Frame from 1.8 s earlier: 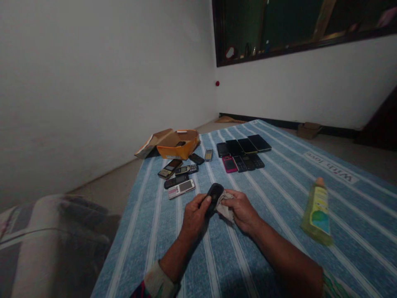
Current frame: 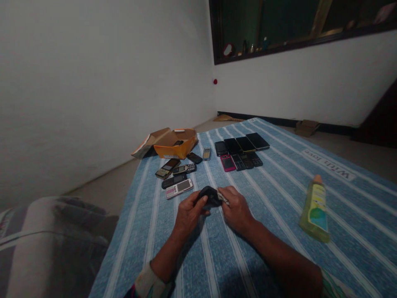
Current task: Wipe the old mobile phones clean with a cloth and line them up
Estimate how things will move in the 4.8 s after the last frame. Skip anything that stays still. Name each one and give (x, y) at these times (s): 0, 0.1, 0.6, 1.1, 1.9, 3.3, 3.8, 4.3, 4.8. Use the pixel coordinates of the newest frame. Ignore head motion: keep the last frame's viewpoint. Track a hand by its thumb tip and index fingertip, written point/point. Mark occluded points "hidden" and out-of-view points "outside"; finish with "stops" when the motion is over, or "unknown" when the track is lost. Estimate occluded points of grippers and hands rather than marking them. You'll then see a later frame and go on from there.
black rounded mobile phone: (210, 197) (209, 197) (207, 200) (205, 203) (213, 204) (218, 201) (217, 198) (214, 198) (213, 196)
small whitish cloth: (223, 199) (221, 199) (221, 200) (212, 201) (223, 199) (228, 198) (228, 197) (225, 205) (221, 211)
left hand: (209, 198)/(210, 193) (209, 199)/(211, 194) (202, 205)/(203, 194) (208, 206)/(210, 203) (208, 208)/(211, 207) (218, 202)/(219, 207) (215, 199)/(218, 200) (213, 191)/(214, 190) (211, 190)/(212, 190)
right hand: (225, 202)/(214, 191) (225, 202)/(214, 189) (228, 205)/(216, 197) (220, 207)/(208, 202) (227, 201)/(220, 199) (230, 200)/(218, 195) (230, 201)/(221, 201) (225, 200)/(218, 194) (220, 206)/(213, 203)

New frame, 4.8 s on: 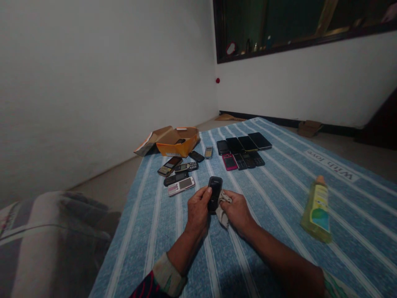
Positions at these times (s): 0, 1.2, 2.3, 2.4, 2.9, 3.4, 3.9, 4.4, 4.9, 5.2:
black rounded mobile phone: (215, 194) (206, 196) (206, 200) (208, 201) (215, 209) (220, 214) (217, 212) (217, 212) (214, 207) (220, 211)
left hand: (213, 188)/(214, 188) (216, 193)/(208, 191) (205, 188)/(204, 192) (208, 190)/(206, 192) (220, 199)/(218, 198) (226, 206)/(227, 199) (222, 202)/(224, 198) (222, 202)/(224, 200) (218, 197)/(218, 194) (223, 201)/(224, 197)

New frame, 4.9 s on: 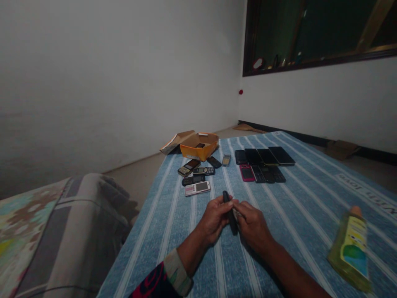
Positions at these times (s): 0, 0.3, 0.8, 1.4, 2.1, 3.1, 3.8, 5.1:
black rounded mobile phone: (230, 213) (236, 218) (236, 210) (230, 198) (241, 200) (230, 198) (232, 202) (231, 208)
small whitish cloth: (236, 210) (242, 212) (240, 209) (240, 208) (251, 209) (239, 211) (237, 197) (239, 208)
left hand: (235, 204)/(235, 201) (241, 209)/(240, 205) (240, 203)/(237, 198) (232, 190)/(231, 190) (246, 193)/(242, 192) (234, 190)/(231, 189) (237, 198)/(236, 195) (234, 197)/(234, 197)
right hand: (240, 212)/(226, 206) (240, 209)/(229, 205) (241, 209)/(230, 203) (241, 211)/(236, 217) (251, 209)/(241, 210) (241, 212)/(235, 215) (236, 200)/(228, 199) (239, 208)/(228, 207)

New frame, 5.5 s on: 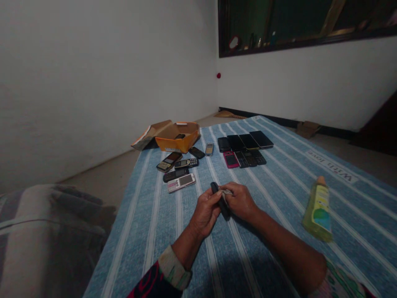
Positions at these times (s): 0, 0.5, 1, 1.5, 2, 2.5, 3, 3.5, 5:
black rounded mobile phone: (221, 201) (224, 203) (220, 203) (216, 195) (214, 193) (212, 193) (223, 206) (228, 217) (216, 194)
small whitish cloth: (226, 195) (228, 190) (226, 201) (222, 203) (222, 202) (223, 207) (230, 204) (232, 197) (231, 203)
left hand: (224, 193)/(224, 189) (227, 196)/(228, 190) (222, 193)/(222, 187) (221, 189)/(218, 186) (220, 188)/(217, 187) (217, 187)/(217, 188) (225, 195)/(227, 194) (237, 208)/(234, 200) (221, 187)/(218, 188)
right hand: (225, 193)/(215, 192) (225, 189)/(218, 185) (228, 201)/(216, 198) (226, 203)/(215, 204) (223, 201)/(215, 203) (223, 205)/(216, 209) (225, 200)/(220, 198) (230, 195)/(223, 194) (223, 206)/(221, 205)

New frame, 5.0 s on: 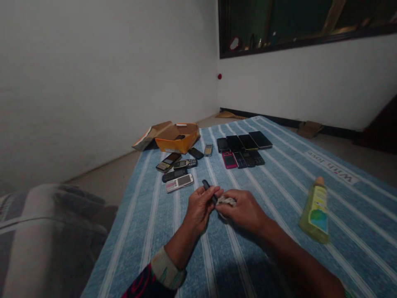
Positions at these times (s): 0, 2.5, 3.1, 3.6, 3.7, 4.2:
black rounded mobile phone: (212, 195) (263, 158) stops
small whitish cloth: (226, 203) (272, 169) (233, 196) (233, 194) (233, 194) (234, 190)
silver keypad phone: (179, 183) (179, 183) (179, 183) (180, 186) (179, 186) (208, 194)
left hand: (217, 187)/(214, 189) (223, 200)/(220, 198) (192, 187)/(190, 184) (178, 195)/(175, 183) (178, 195)/(176, 184) (202, 205)/(199, 188)
right hand: (218, 206)/(217, 205) (268, 158)/(267, 161) (229, 187)/(227, 190) (232, 199)/(226, 191) (234, 199)/(225, 191) (236, 190)/(228, 184)

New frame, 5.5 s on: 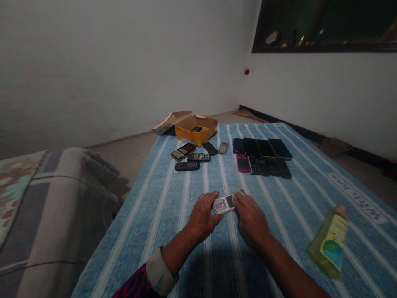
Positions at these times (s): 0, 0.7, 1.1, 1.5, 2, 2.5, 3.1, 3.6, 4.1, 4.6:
small whitish cloth: (240, 195) (246, 198) (243, 198) (242, 200) (244, 201) (242, 193) (244, 195) (244, 195) (240, 188) (242, 199)
right hand: (242, 210)/(229, 198) (244, 214)/(233, 200) (244, 212)/(233, 199) (250, 212)/(236, 203) (248, 203)/(239, 203) (244, 194)/(239, 197) (244, 196)/(241, 200) (243, 195)/(239, 198) (240, 187)/(237, 190) (244, 206)/(236, 197)

